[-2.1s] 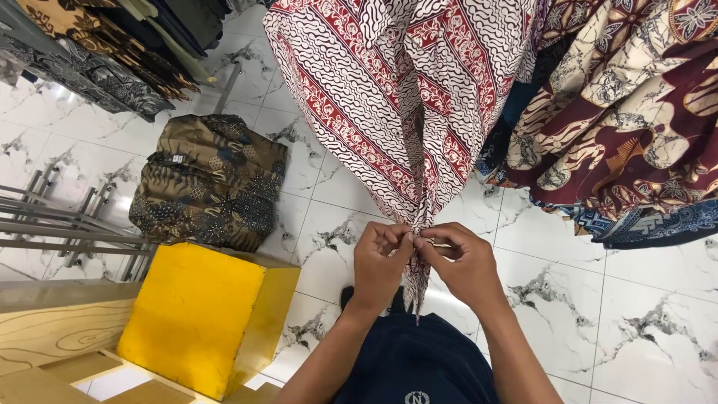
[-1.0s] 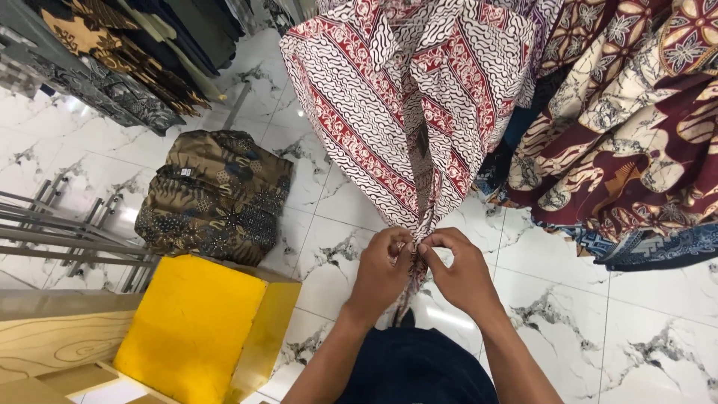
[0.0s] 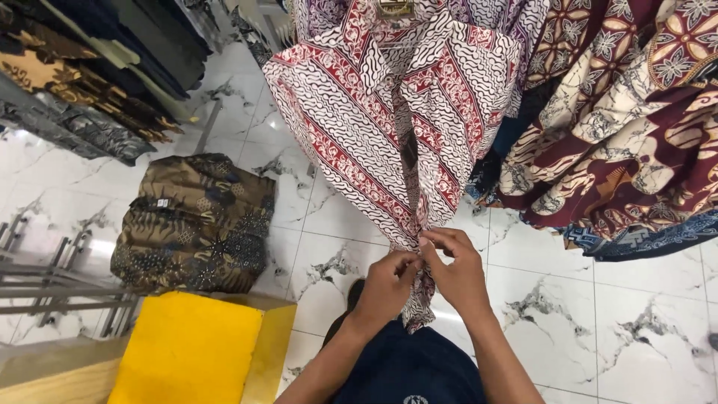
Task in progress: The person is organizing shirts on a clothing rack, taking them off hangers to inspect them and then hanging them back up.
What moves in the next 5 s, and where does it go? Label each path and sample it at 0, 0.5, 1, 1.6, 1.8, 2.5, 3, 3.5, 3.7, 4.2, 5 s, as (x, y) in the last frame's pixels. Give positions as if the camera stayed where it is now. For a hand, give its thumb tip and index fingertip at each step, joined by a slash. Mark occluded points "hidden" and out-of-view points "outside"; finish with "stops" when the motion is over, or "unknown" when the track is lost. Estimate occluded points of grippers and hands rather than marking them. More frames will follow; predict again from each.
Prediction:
red and white batik shirt: (398, 129) (390, 122) (385, 119) (386, 119) (380, 113) (374, 112) (374, 114) (372, 109) (374, 109) (375, 104) (375, 103)
left hand: (416, 260)/(423, 258) (406, 258)/(411, 256) (384, 214)/(383, 215) (378, 215)/(381, 213) (377, 207)/(381, 205) (368, 210)/(374, 208) (366, 211)/(371, 206) (363, 206)/(371, 203) (359, 206)/(366, 203) (364, 202)/(371, 199) (366, 205)/(376, 201)
right hand: (420, 239)/(422, 233) (411, 213)/(414, 219) (415, 223)/(417, 219) (407, 227)/(410, 228) (391, 225)/(395, 225) (380, 224)/(379, 218) (373, 225)/(377, 215) (366, 213)/(368, 205) (368, 212)/(369, 206) (380, 208)/(378, 209) (382, 210)/(381, 212)

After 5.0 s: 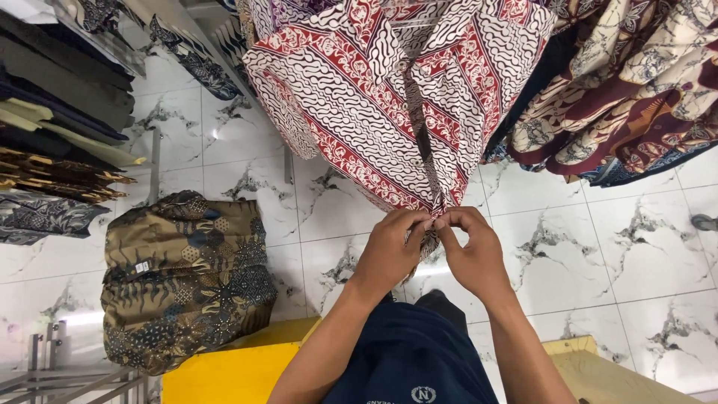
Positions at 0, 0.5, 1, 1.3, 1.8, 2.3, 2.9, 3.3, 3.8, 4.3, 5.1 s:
red and white batik shirt: (401, 103) (402, 110) (403, 122) (404, 121) (401, 114) (410, 107) (441, 98) (450, 93) (443, 97) (444, 99) (430, 91)
left hand: (424, 224)/(432, 215) (421, 224)/(425, 228) (428, 252)/(435, 249) (431, 257)/(436, 252) (433, 254)/(434, 248) (417, 184)/(411, 164) (464, 160)/(461, 173) (500, 177)/(497, 180) (496, 182)/(491, 181) (486, 182)/(480, 182) (480, 177)/(471, 179)
right hand: (442, 224)/(439, 225) (440, 224)/(433, 218) (463, 215)/(468, 207) (461, 206)/(458, 196) (461, 199)/(460, 199) (470, 212)/(466, 221) (507, 201)/(499, 208) (523, 175)/(507, 183) (520, 173)/(497, 177) (537, 158)/(547, 141) (495, 180)/(487, 181)

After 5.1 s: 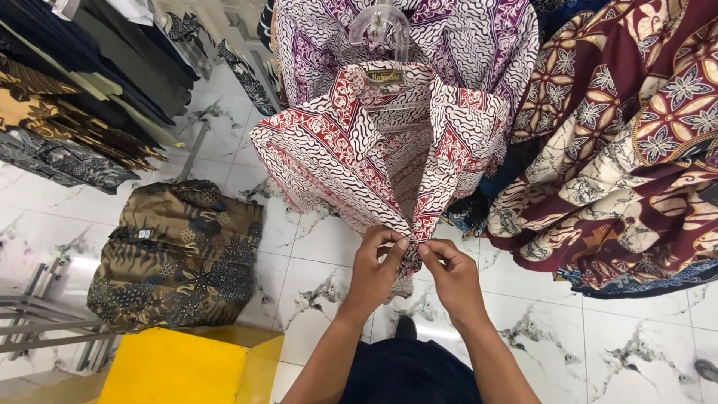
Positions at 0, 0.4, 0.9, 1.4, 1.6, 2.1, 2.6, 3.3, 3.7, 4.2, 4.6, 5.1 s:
red and white batik shirt: (384, 157) (381, 155) (379, 157) (380, 154) (383, 155) (391, 160) (400, 163) (392, 152) (383, 154) (371, 155) (367, 151) (364, 147)
left hand: (405, 240)/(401, 240) (403, 239)/(402, 242) (397, 245)/(398, 242) (400, 239)/(401, 236) (402, 236)/(406, 236) (412, 237)/(418, 244) (434, 257)/(433, 245) (409, 242)/(413, 247) (399, 242)/(400, 252) (372, 234)/(374, 241) (368, 234)/(361, 245) (357, 194)/(354, 187)
right hand: (421, 247)/(417, 246) (415, 241)/(410, 242) (405, 252)/(405, 244) (397, 245)/(402, 241) (402, 245)/(408, 239) (420, 251)/(421, 244) (439, 248)/(437, 246) (429, 237)/(430, 230) (429, 199)/(440, 192) (405, 199)/(416, 197) (398, 205)/(404, 202) (391, 210)/(396, 213)

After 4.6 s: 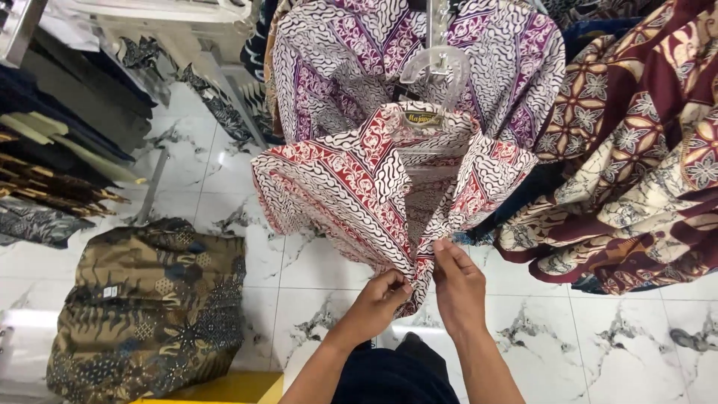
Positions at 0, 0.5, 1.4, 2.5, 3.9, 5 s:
red and white batik shirt: (395, 191) (398, 190) (411, 187) (400, 192) (410, 192) (403, 187)
left hand: (412, 284)/(404, 296) (402, 246)/(394, 237) (411, 224)/(413, 226) (426, 247)/(428, 238) (429, 247)/(437, 234) (418, 237)/(425, 231)
right hand: (437, 247)/(439, 240) (433, 255)/(436, 256) (442, 258)/(437, 257) (428, 252)/(429, 245) (440, 241)/(438, 238) (435, 211)/(457, 208)

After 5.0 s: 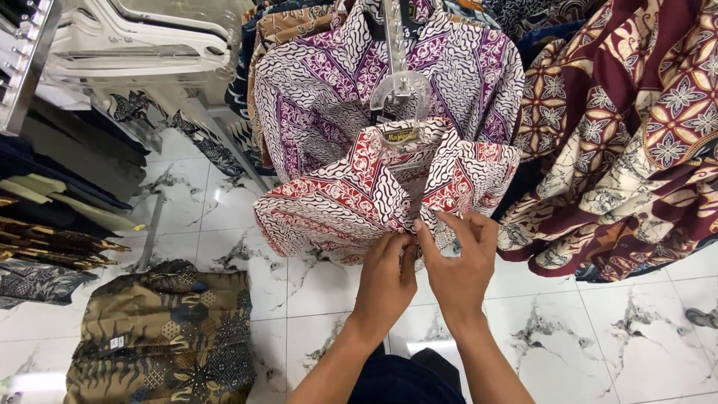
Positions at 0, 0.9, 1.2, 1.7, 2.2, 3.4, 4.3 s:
red and white batik shirt: (389, 202) (391, 199) (390, 196) (390, 194) (400, 192) (408, 203) (404, 198)
left hand: (410, 247)/(416, 241) (417, 247)/(420, 237) (398, 202)/(402, 181) (377, 197)/(386, 186) (406, 195)/(405, 201) (432, 213)/(433, 207) (432, 203)/(437, 198)
right hand: (422, 221)/(442, 215) (447, 220)/(448, 219) (433, 231)/(436, 229) (430, 229)/(429, 233) (436, 226)/(430, 229) (446, 217)/(438, 214) (427, 211)/(430, 209)

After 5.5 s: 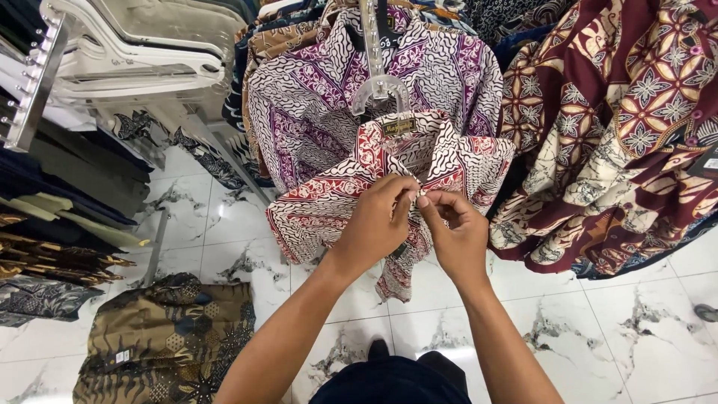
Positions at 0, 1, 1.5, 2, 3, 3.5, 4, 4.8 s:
left hand: (411, 194)/(420, 189) (418, 231)/(423, 223) (376, 208)/(375, 196) (381, 198)/(380, 194) (406, 211)/(408, 209) (409, 215)/(410, 207) (400, 197)/(408, 192) (402, 192)/(409, 199)
right hand: (420, 199)/(424, 199) (424, 207)/(421, 206) (420, 227)/(417, 233) (419, 235)/(419, 239) (412, 218)/(411, 222) (411, 217)/(415, 214) (403, 209)/(408, 207) (413, 205)/(411, 206)

